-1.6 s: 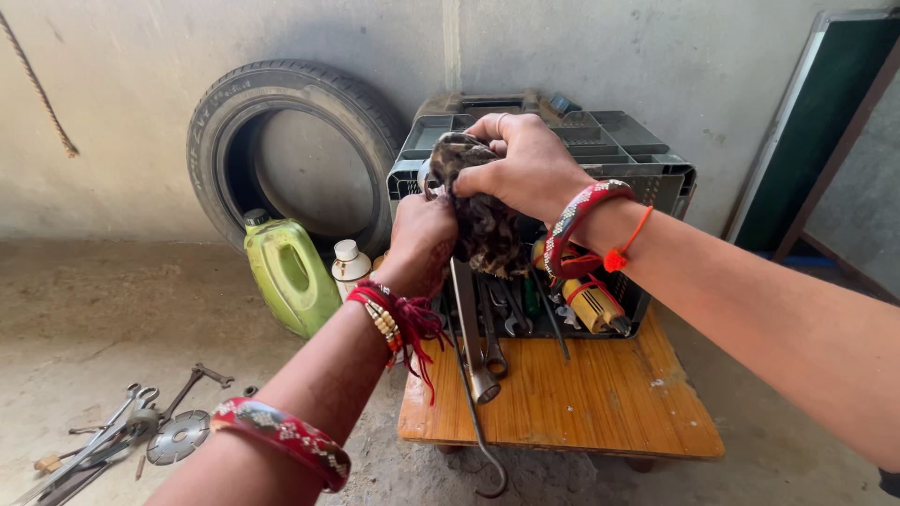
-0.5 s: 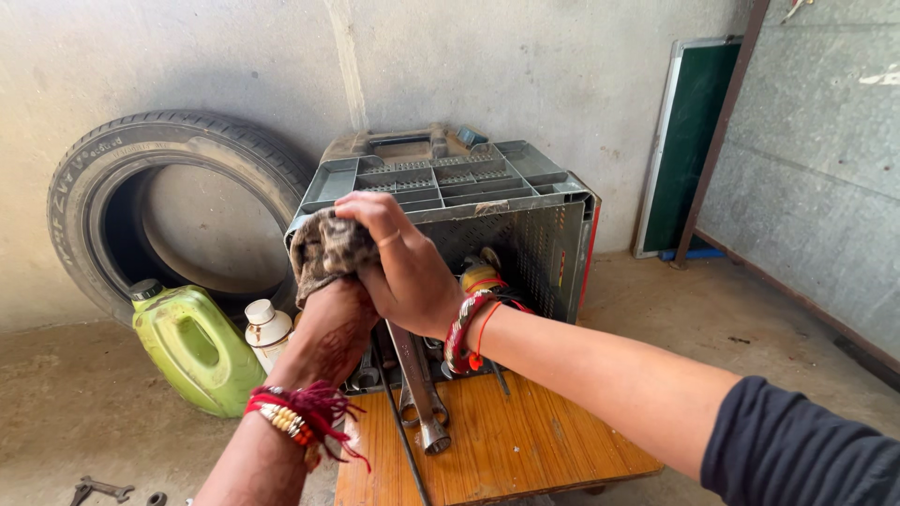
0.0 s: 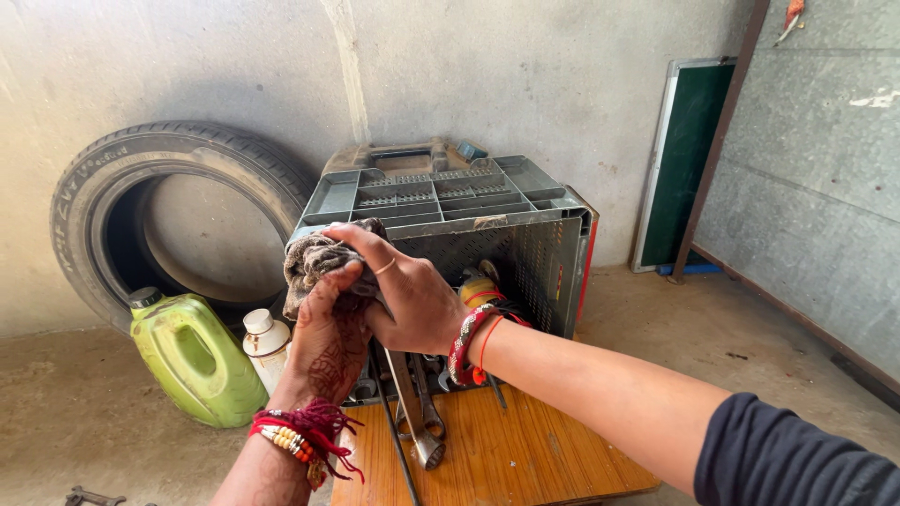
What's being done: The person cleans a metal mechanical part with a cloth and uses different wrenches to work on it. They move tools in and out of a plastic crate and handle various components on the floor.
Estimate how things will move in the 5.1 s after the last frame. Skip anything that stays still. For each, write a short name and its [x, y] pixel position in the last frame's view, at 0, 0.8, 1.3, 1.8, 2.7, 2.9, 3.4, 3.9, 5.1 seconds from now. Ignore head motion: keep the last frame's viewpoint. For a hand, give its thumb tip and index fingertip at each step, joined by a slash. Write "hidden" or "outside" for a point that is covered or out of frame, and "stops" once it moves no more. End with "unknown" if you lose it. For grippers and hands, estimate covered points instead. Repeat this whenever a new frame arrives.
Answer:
long silver ring spanner: [395, 357] [397, 354] [401, 351] [408, 349] [417, 347] [420, 339] [429, 345] [415, 344] [417, 365]
dirty leopard-print cloth: [323, 261] [340, 265] [345, 262] [354, 251] [330, 234] [310, 235] [395, 276] [416, 314] [368, 272]
left hand: [336, 272]/[355, 267] [333, 267]/[351, 268] [325, 247]/[348, 255] [332, 225]/[352, 238] [300, 212]/[314, 208] [271, 214]/[293, 208] [415, 269]/[346, 223] [428, 308]/[369, 267] [385, 263]/[356, 263]
right hand: [372, 301]/[336, 226] [378, 267]/[370, 247] [377, 260]/[386, 220] [367, 288]/[370, 226] [395, 247]/[383, 226] [409, 242]/[392, 230] [419, 234]/[398, 232] [395, 238]/[379, 238] [377, 235]/[375, 260]

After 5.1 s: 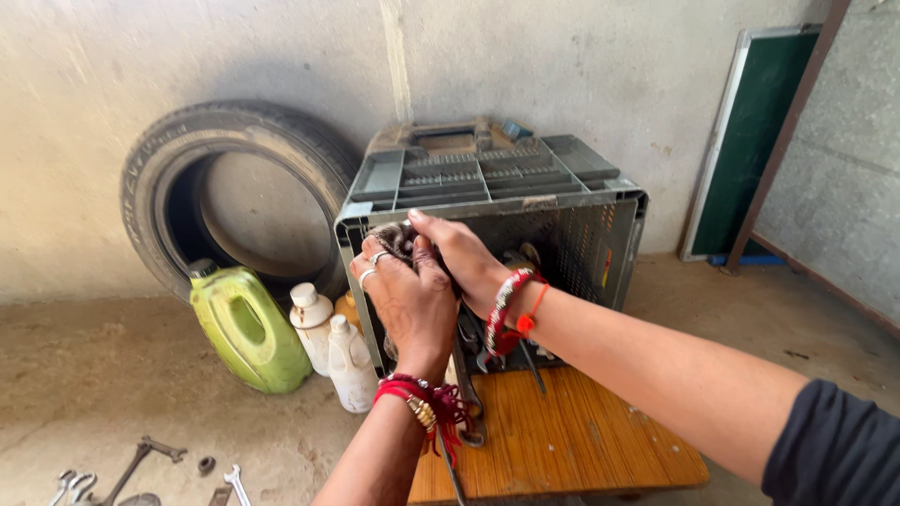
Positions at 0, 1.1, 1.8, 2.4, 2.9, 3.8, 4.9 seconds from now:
long silver ring spanner: [451, 344] [443, 331] [442, 336] [437, 338] [445, 340] [445, 344] [452, 326]
dirty leopard-print cloth: [405, 250] [447, 329] [397, 271] [396, 284] [419, 316] [425, 332] [444, 301]
left hand: [422, 241]/[393, 241] [432, 279]/[414, 267] [406, 240]/[377, 207] [381, 240]/[386, 235] [374, 262]/[409, 269] [378, 258]/[414, 260] [442, 272]/[442, 249]
right hand: [415, 213]/[412, 239] [414, 229]/[416, 226] [415, 228]/[384, 219] [400, 231]/[390, 204] [400, 274]/[411, 222] [411, 270]/[414, 218] [436, 237]/[429, 206]

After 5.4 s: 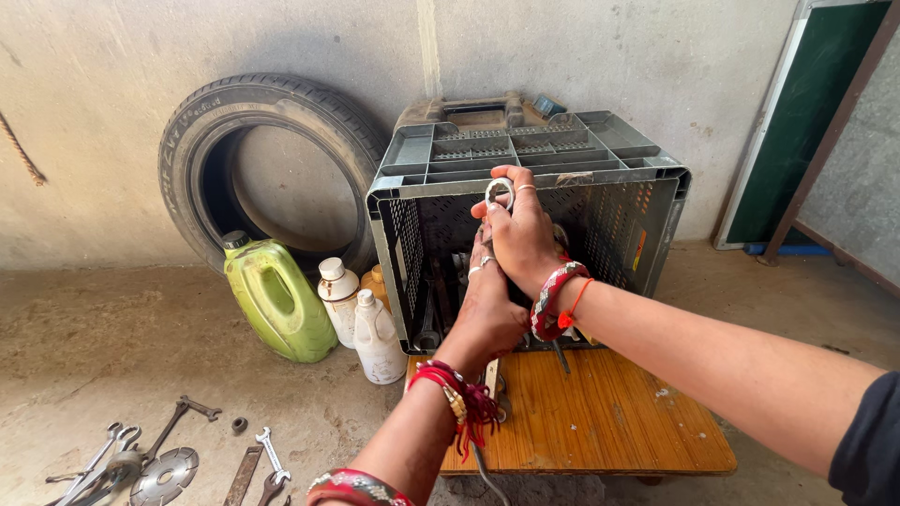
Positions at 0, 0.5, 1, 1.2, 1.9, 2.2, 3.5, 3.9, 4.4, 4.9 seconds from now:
long silver ring spanner: [495, 302] [487, 301] [480, 314] [485, 315] [477, 316] [479, 312] [482, 314] [475, 304] [477, 316] [481, 317]
dirty leopard-print cloth: [513, 298] [506, 309] [498, 319] [505, 308] [501, 319] [506, 314] [491, 284] [495, 317] [494, 314] [505, 315]
left hand: [548, 296]/[489, 206] [532, 279]/[477, 228] [504, 252]/[493, 252] [507, 271]/[504, 281] [503, 272]/[490, 256] [505, 271]/[492, 260] [492, 264]/[452, 228] [497, 315]/[475, 277] [503, 274]/[466, 246] [504, 277]/[473, 248]
right hand: [491, 202]/[494, 173] [476, 212]/[488, 175] [439, 218]/[439, 209] [443, 209]/[446, 223] [436, 204]/[447, 205] [439, 197]/[445, 201] [454, 223]/[448, 191] [447, 212]/[437, 204] [440, 218]/[436, 200] [445, 220]/[442, 201]

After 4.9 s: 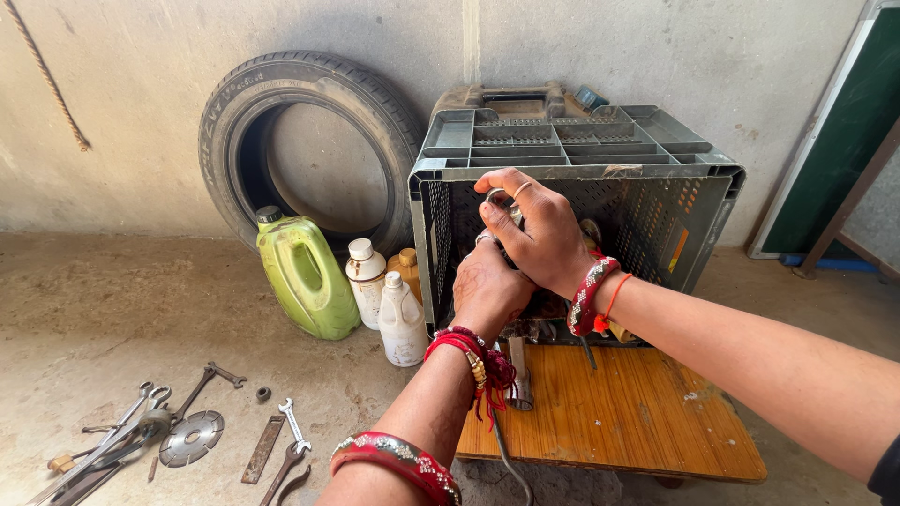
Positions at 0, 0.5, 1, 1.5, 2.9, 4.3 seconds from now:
dirty leopard-print cloth: [534, 306] [535, 307] [536, 307] [537, 307] [538, 306] [494, 228]
left hand: [537, 269]/[506, 237] [536, 269]/[505, 238] [539, 270]/[507, 239] [541, 267]/[509, 237] [544, 270]/[507, 241] [502, 216]/[478, 174]
right hand: [484, 206]/[482, 186] [484, 205]/[482, 185] [485, 205]/[483, 185] [485, 207]/[483, 184] [486, 205]/[486, 181] [506, 175]/[487, 172]

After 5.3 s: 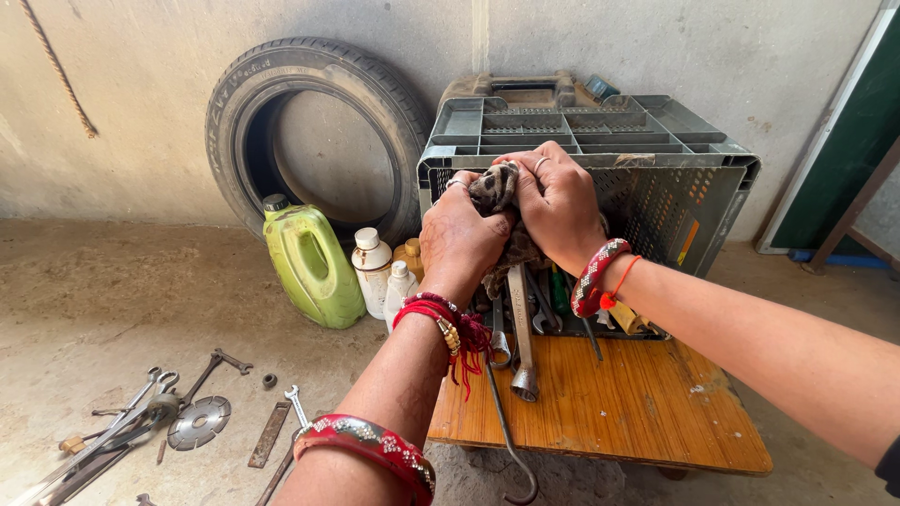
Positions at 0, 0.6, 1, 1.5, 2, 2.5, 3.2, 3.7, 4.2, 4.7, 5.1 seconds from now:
long silver ring spanner: [517, 287] [520, 290] [525, 289] [522, 290] [518, 289] [519, 293] [509, 287] [505, 282] [509, 292] [502, 282] [499, 245]
dirty leopard-print cloth: [505, 218] [517, 245] [522, 253] [526, 264] [526, 275] [504, 230] [481, 220] [494, 193] [485, 225] [514, 308] [513, 273]
left hand: [508, 214]/[481, 182] [522, 239]/[498, 196] [530, 246]/[505, 198] [533, 249]/[515, 212] [539, 248]/[517, 216] [508, 210]/[485, 180] [483, 186]/[458, 179] [479, 183]/[483, 150] [475, 188]/[449, 180] [520, 277]/[503, 245] [522, 229]/[489, 204]
right hand: [517, 165]/[503, 159] [525, 161]/[510, 162] [503, 170]/[519, 177] [510, 177]/[505, 156] [517, 174]/[511, 155] [516, 165]/[503, 157] [495, 178]/[486, 166] [500, 184]/[489, 169] [495, 175]/[490, 167] [490, 193]/[490, 177] [479, 154]/[484, 148]

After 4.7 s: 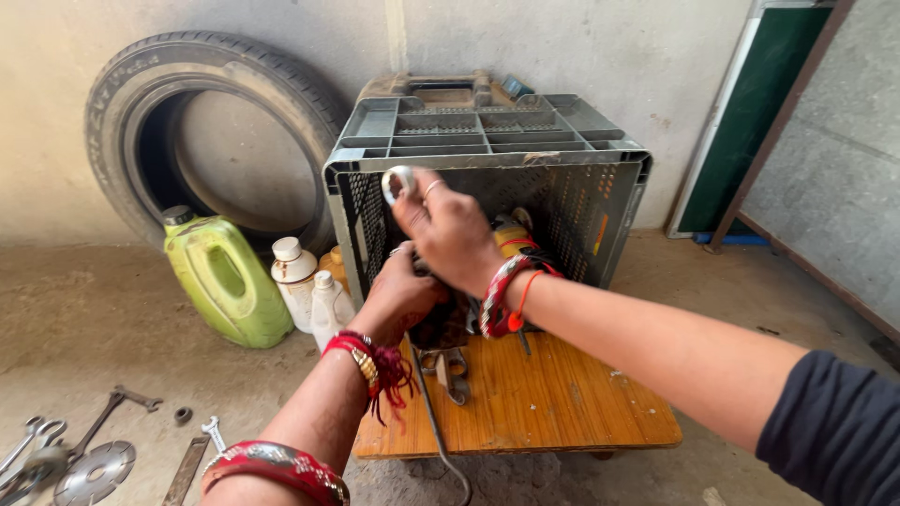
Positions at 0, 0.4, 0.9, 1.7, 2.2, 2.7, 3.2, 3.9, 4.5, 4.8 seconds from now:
long silver ring spanner: [426, 288] [418, 251] [435, 186] [456, 126] [449, 107] [448, 125] [442, 103] [459, 64] stops
dirty leopard-print cloth: [442, 312] [435, 278] [410, 281] [406, 237] [385, 289] [389, 260] [316, 215] [362, 263] [390, 241] [386, 250]
left hand: [445, 281]/[427, 249] [440, 233]/[407, 208] [431, 271]/[412, 238] [405, 253]/[389, 182] [390, 270]/[403, 246] [389, 253]/[372, 199] [306, 203]/[324, 201] [347, 214]/[372, 218] [351, 151]/[405, 183] [372, 160]/[384, 178]
right hand: [403, 199]/[403, 182] [387, 159]/[393, 152] outside/[481, 19] [502, 99]/[453, 114] [472, 50]/[445, 83] [489, 66]/[454, 85] [469, 84]/[433, 104] [486, 14]/[453, 55] [479, 16]/[459, 56] [477, 20]/[446, 59]

